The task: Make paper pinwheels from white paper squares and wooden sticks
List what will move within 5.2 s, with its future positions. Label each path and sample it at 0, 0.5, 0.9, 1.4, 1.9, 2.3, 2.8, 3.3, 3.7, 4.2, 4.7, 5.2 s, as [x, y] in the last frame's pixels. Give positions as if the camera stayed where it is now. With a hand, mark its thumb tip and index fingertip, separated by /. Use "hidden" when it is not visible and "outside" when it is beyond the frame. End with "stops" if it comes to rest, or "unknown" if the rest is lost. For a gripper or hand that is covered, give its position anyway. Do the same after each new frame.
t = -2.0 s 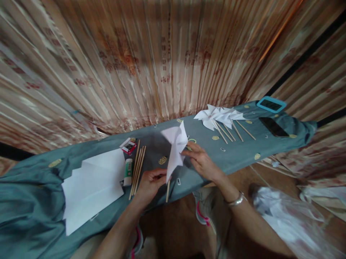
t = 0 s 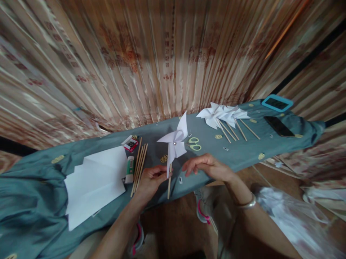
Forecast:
white paper pinwheel on a wooden stick: [175, 145] [178, 147] [175, 146] [176, 146] [160, 135] [166, 129] [203, 114] [209, 115] [209, 116] [208, 117] stops
left hand: [174, 174]/[173, 172] [176, 175]/[175, 173] [172, 174]/[173, 172] [173, 175]/[173, 172] [169, 164]/[167, 161] [169, 161]/[166, 154] [170, 162]/[168, 154] [171, 162]/[168, 155] [171, 162]/[169, 156] [169, 162]/[168, 156] [158, 160]/[157, 155] [122, 161]/[123, 156]
right hand: [192, 167]/[189, 178] [194, 158]/[180, 149] [202, 154]/[198, 160] [192, 161]/[180, 162] [169, 181]/[170, 180] [174, 172]/[177, 173] [203, 143]/[208, 146] [217, 138]/[219, 141] [216, 138]/[219, 141] [215, 137]/[218, 139] [213, 135]/[213, 138] [152, 160]/[153, 163]

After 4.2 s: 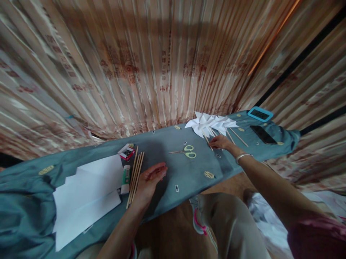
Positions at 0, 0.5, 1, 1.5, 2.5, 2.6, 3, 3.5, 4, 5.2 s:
white paper square: [94, 189] [94, 189] [94, 189] [94, 189] [97, 191] [95, 192] [99, 198] [174, 184] [173, 183] [163, 182]
left hand: [167, 170]/[165, 164] [156, 169]/[154, 163] [119, 170]/[120, 165] [104, 195]/[97, 181] [87, 195]/[81, 184] [89, 199]/[82, 186] [95, 229]/[82, 207] [168, 200]/[170, 189] [176, 210]/[176, 194] [154, 201]/[157, 191]
right hand: [209, 145]/[211, 147] [206, 143]/[207, 146] [148, 169]/[149, 172] [141, 168]/[145, 170] [107, 204]/[107, 194] [107, 202]/[107, 195] [128, 191]/[122, 191] [190, 181]/[184, 181] [188, 194]/[181, 195] [163, 171]/[161, 173]

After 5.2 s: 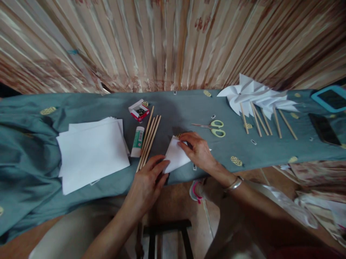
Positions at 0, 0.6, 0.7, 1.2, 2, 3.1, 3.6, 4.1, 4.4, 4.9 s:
white paper square: [178, 155] [177, 154] [177, 154] [177, 154] [176, 154] [177, 152] [177, 151] [176, 149] stops
left hand: [165, 172]/[170, 163] [164, 171]/[168, 164] [163, 171]/[168, 165] [163, 170]/[167, 165] [162, 170]/[166, 163] [180, 182]/[187, 168] [188, 185]/[188, 164] [181, 182]/[187, 163] stops
right hand: [179, 143]/[177, 143] [179, 142]/[178, 142] [179, 141]/[178, 142] [179, 141]/[177, 139] [180, 141]/[178, 137] [181, 140]/[177, 137] [180, 140]/[177, 137] [180, 140]/[176, 135] [188, 154]/[191, 137] [209, 146]/[213, 131]

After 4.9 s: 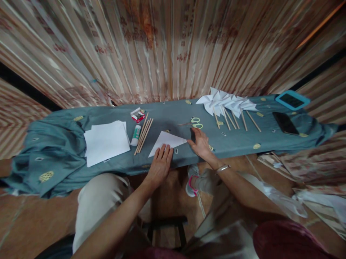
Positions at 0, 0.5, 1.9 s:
left hand: [169, 164]/[172, 149] [160, 164]/[165, 152] [148, 162]/[152, 160]
right hand: [189, 139]/[192, 128] [181, 150]/[175, 149] [158, 165]/[156, 158]

